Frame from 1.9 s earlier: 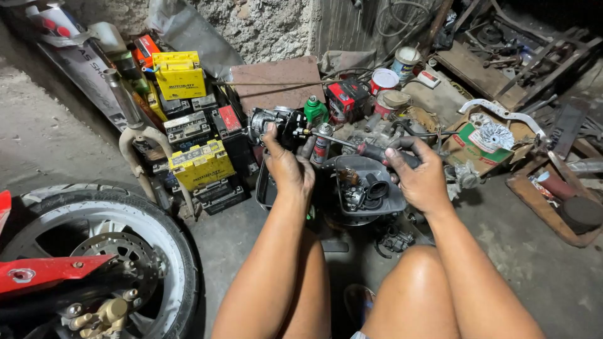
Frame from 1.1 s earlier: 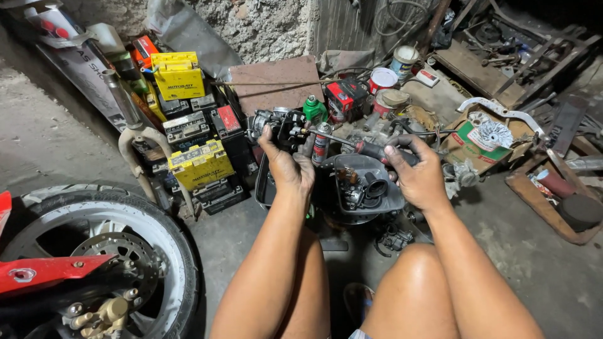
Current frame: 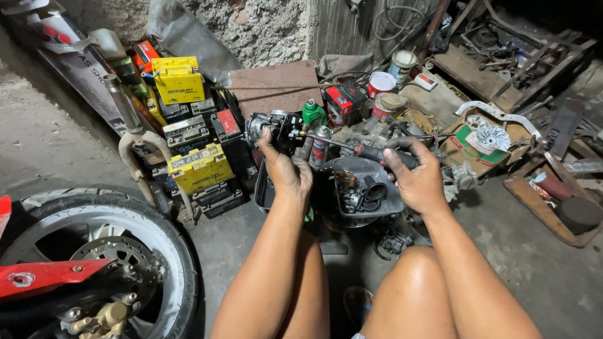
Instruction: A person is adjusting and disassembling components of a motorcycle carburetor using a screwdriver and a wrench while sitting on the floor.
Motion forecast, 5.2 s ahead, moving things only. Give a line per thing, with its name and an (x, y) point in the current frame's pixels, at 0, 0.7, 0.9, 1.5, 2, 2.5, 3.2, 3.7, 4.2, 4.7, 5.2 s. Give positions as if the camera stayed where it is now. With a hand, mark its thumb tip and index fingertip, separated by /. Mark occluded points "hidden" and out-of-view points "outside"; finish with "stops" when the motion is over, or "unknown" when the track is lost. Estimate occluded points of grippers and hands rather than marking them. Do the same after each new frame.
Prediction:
left hand: (264, 123)/(277, 124) (267, 117)/(257, 128) (267, 117)/(258, 129) (268, 119)/(258, 130) (268, 116)/(263, 130) (268, 117)/(264, 130) (268, 116)/(260, 130) stops
right hand: (387, 150)/(388, 146) (384, 155)/(393, 141) (378, 159)/(390, 142) (381, 156)/(391, 143) (393, 145)/(394, 146) (393, 144)/(394, 143) (390, 146)/(393, 139) (393, 147)/(396, 139) (386, 156)/(396, 142) (386, 150)/(389, 143) (388, 150)/(390, 146)

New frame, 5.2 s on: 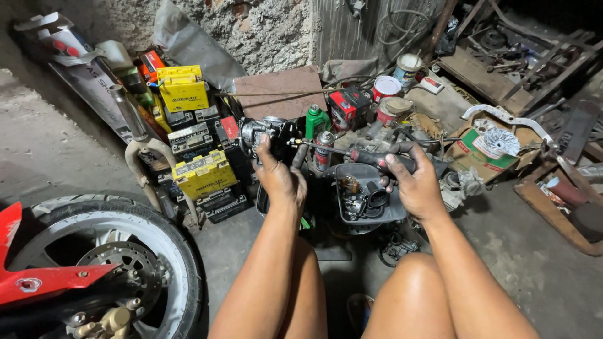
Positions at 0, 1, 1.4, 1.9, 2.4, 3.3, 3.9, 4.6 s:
right hand: (390, 157)/(391, 153) (407, 148)/(394, 150) (399, 150)/(395, 149) (390, 154)/(392, 148) (398, 156)/(399, 152) (397, 148)/(393, 148) (395, 157)/(395, 150) (406, 155)/(403, 150)

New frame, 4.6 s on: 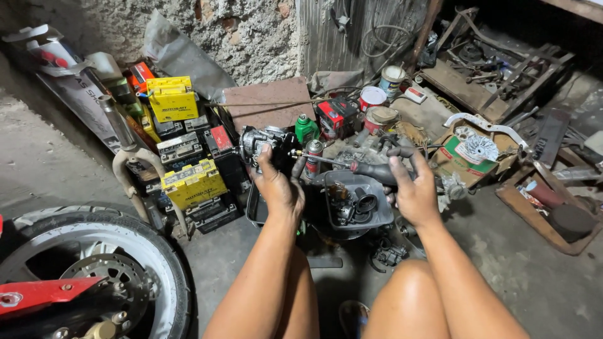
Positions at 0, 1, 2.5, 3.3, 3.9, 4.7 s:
metal carburetor: (268, 148) (264, 145) (280, 147) (290, 145) stops
screwdriver with red and black handle: (359, 168) (355, 161) (380, 170) (341, 151) (346, 149) (347, 150)
left hand: (265, 134)/(259, 148) (260, 134)/(257, 148) (271, 136)/(273, 144) (291, 141)/(279, 154) stops
right hand: (394, 159)/(391, 154) (389, 152)/(391, 148) (375, 180)/(374, 168) (324, 154)/(330, 164) stops

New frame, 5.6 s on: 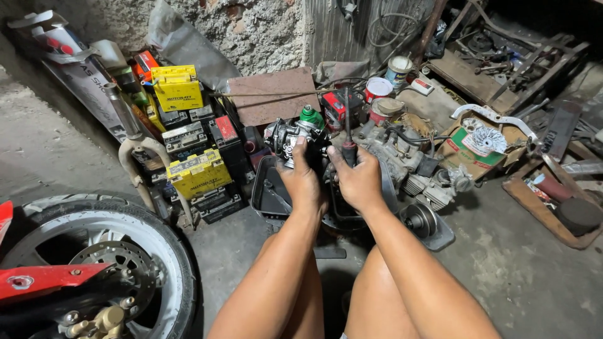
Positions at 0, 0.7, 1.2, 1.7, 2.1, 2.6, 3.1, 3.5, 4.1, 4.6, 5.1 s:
metal carburetor: (295, 142) (291, 143) (315, 145) (311, 143) (315, 140) (327, 137) (334, 139) (344, 136) (325, 134) (297, 126) (280, 139)
screwdriver with red and black handle: (349, 144) (402, 141) (393, 160) (376, 161) (381, 150) (394, 137) (388, 138) (399, 135) (368, 134) (358, 146) (351, 160)
left hand: (298, 134)/(285, 146) (288, 131)/(281, 147) (312, 133)/(314, 144) (310, 132)/(308, 146) (313, 130)/(306, 142) (354, 138)/(317, 135) (365, 153)/(319, 136) (304, 134)/(319, 144) (349, 158)/(305, 131) (319, 150)/(277, 113) (298, 167)/(257, 135)
right hand: (332, 150)/(334, 159) (386, 145)/(385, 153) (385, 177)/(389, 172) (373, 175)/(376, 170) (370, 160)/(373, 163) (370, 146)/(373, 143) (367, 147)/(368, 149) (378, 145)/(376, 152) (365, 141)/(361, 145) (348, 159)/(356, 150) (345, 168)/(354, 160)

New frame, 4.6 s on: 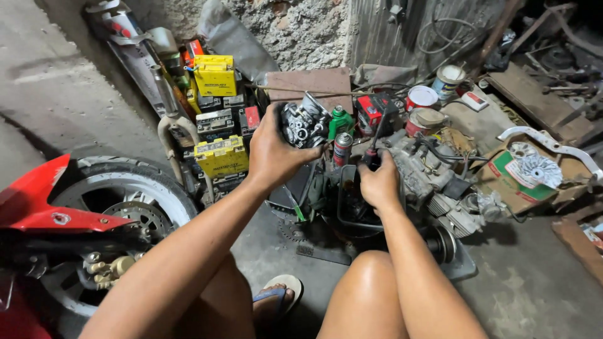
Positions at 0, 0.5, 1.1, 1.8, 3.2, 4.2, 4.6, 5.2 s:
metal carburetor: (304, 123) (289, 134) (280, 137) (281, 138) (270, 137) (269, 142) (274, 144) (283, 133)
screwdriver with red and black handle: (372, 152) (363, 165) (367, 191) hidden (363, 181) stops
black plastic tray: (292, 191) (292, 191) (292, 191) (274, 196) (273, 186) (269, 182) (272, 180) (275, 185)
left hand: (322, 149)/(287, 109) (302, 164)/(269, 128) (295, 164)/(262, 129) (298, 166)/(263, 133) (288, 156)/(256, 133) (286, 167)/(252, 130) (285, 175)/(255, 131) (294, 161)/(265, 117)
right hand: (362, 163)/(372, 156) (361, 173)/(372, 166) (368, 190)/(384, 188) (326, 193)/(333, 185) (323, 183)/(329, 177) (321, 185)/(327, 183) (323, 188)/(327, 184) (327, 188)/(330, 183)

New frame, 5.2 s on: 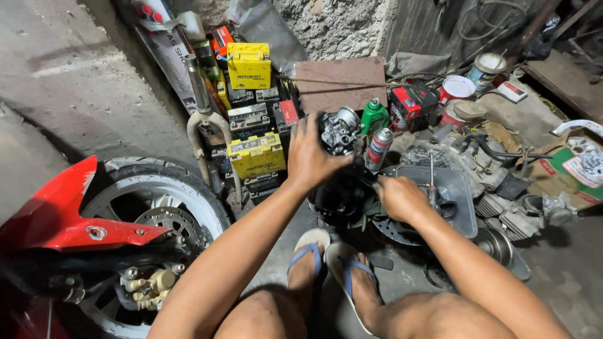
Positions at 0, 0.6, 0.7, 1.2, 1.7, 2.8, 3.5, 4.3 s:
metal carburetor: (339, 131) (334, 138) (335, 137) (330, 138) (326, 139) stops
left hand: (349, 162)/(321, 113) (346, 167)/(316, 121) (346, 166)/(314, 122) (345, 166)/(312, 124) (343, 165)/(306, 123) (338, 168)/(303, 128) stops
right hand: (378, 190)/(379, 185) (373, 183)/(375, 179) (371, 185)/(374, 184) (368, 189)/(369, 179) (372, 181)/(376, 173) (367, 192)/(368, 192) (362, 197)/(365, 185) (362, 195)/(361, 187)

